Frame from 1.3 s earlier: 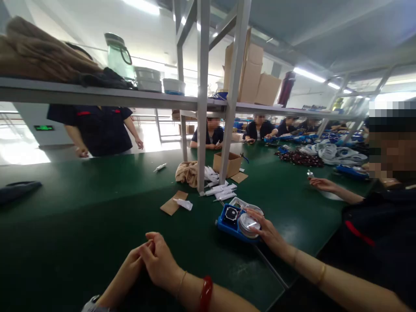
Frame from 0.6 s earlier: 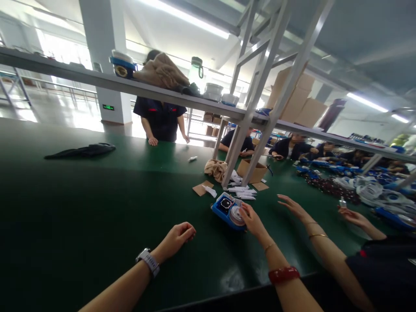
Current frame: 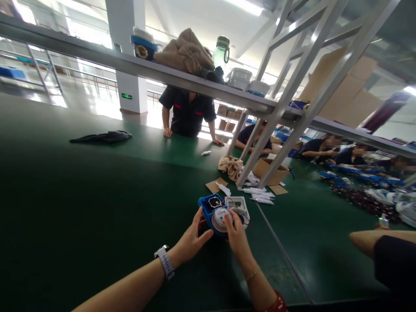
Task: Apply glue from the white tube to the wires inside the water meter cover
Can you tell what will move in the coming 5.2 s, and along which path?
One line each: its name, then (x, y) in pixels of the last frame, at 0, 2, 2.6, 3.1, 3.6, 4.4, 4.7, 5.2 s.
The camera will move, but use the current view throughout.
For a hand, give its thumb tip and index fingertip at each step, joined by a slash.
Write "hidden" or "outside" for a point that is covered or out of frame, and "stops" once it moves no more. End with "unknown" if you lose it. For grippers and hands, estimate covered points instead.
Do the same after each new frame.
blue water meter body: (216, 215) hidden (180, 189) stops
white water meter cover: (237, 210) hidden (191, 211) stops
white glue tube: (224, 189) (224, 189) (224, 190) (222, 189) (227, 190) (213, 207) stops

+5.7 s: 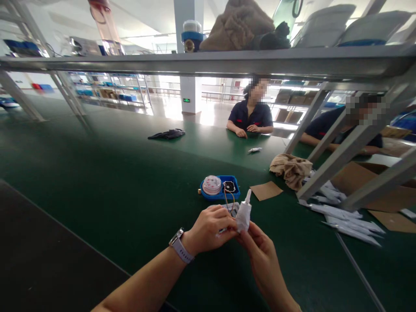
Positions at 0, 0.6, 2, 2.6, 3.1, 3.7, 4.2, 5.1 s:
white glue tube: (244, 214) (261, 207) (266, 209) (264, 213) (257, 216) (250, 218) (246, 218) (242, 220)
thin colored meter wires: hidden (227, 216) (216, 215) (220, 211) stops
left hand: (238, 231)/(236, 230) (224, 215)/(229, 209) (210, 215)/(214, 212) (214, 210)/(216, 210) (216, 211)/(216, 210) (217, 210)/(217, 209) (217, 210)/(217, 210) (215, 208)/(213, 214)
right hand: (240, 229)/(235, 217) (257, 222)/(252, 213) (266, 218)/(261, 216) (266, 217)/(263, 219) unknown

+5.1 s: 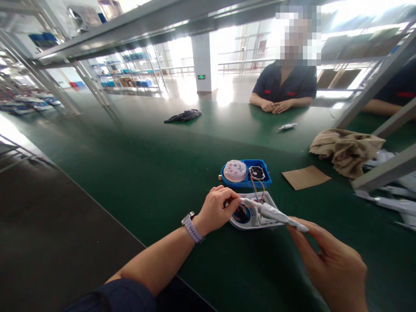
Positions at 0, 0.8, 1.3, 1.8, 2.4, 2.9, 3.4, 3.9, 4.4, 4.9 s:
white glue tube: (276, 215) (276, 213) (277, 214) (282, 216) (295, 219) (295, 219) (293, 221) (290, 219) (294, 221) (288, 219)
thin colored meter wires: (245, 202) (244, 201) (245, 203) (245, 208) (249, 209) (248, 210) stops
left hand: (240, 199)/(238, 205) (242, 198)/(240, 204) (243, 198)/(240, 205) (241, 209)/(245, 210) (244, 210)/(245, 210) (245, 211)/(242, 212) (246, 214)/(242, 214) (244, 214)/(245, 217) (243, 214)/(239, 220) (245, 214)/(242, 214)
right hand: (289, 228)/(284, 219) (290, 225)/(283, 218) (291, 224)/(284, 219) (294, 226)/(289, 221) (307, 226)/(304, 223) (303, 224)/(300, 224) (301, 224)/(299, 224) (300, 223)/(297, 221) (305, 228)/(301, 226) (300, 225)/(297, 224)

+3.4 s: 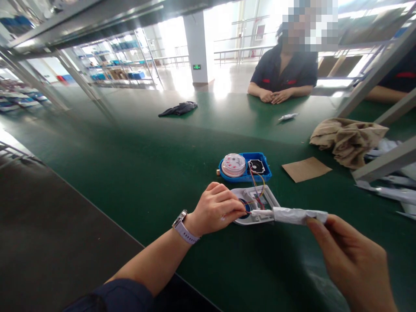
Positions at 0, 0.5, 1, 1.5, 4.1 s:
right hand: (305, 220)/(301, 219) (303, 219)/(300, 216) (309, 224)/(304, 221) (304, 221)/(299, 219) (307, 232)/(301, 225)

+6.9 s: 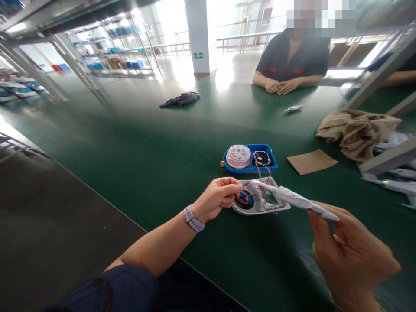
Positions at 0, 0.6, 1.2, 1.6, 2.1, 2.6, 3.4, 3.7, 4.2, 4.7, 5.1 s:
white glue tube: (298, 200) (297, 197) (294, 197) (299, 198) (294, 197) (302, 199) (307, 198) (303, 197) (309, 198) (308, 196) (304, 198)
right hand: (306, 207)/(305, 205) (308, 205)/(307, 201) (305, 206)/(303, 202) (308, 203)/(306, 199) (305, 204)/(302, 201) (313, 204)/(310, 203) (309, 202)/(308, 201) (310, 202)/(307, 199) stops

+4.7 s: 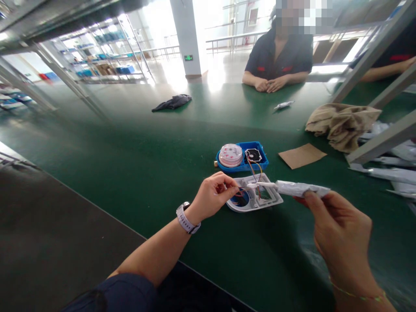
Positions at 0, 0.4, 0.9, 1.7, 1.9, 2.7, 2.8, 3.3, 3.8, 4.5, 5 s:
white glue tube: (297, 189) (294, 191) (293, 189) (306, 190) (299, 192) (290, 189) (291, 189) (287, 189) (288, 189) (276, 193) (276, 198)
thin colored meter wires: (243, 188) (244, 188) (245, 190) (258, 175) (258, 174) (258, 173) (259, 173) (258, 173) (256, 174) (240, 184) (237, 187)
left hand: (239, 190)/(237, 191) (239, 189)/(237, 191) (241, 191)/(238, 192) (254, 172)/(257, 176) (255, 170)/(258, 175) (257, 170)/(259, 176) (258, 170)/(259, 178) (256, 170)/(258, 177) (252, 171)/(252, 178) (239, 185)/(237, 185) (232, 185)/(231, 187)
right hand: (301, 192)/(299, 189) (300, 193)/(297, 190) (298, 192)/(295, 187) (313, 200)/(316, 192) (307, 203)/(308, 199) (295, 202)/(298, 202) (295, 202)/(298, 202) (293, 201)/(297, 203) (293, 200)/(296, 199) (289, 202)/(291, 202) (291, 210)/(288, 207)

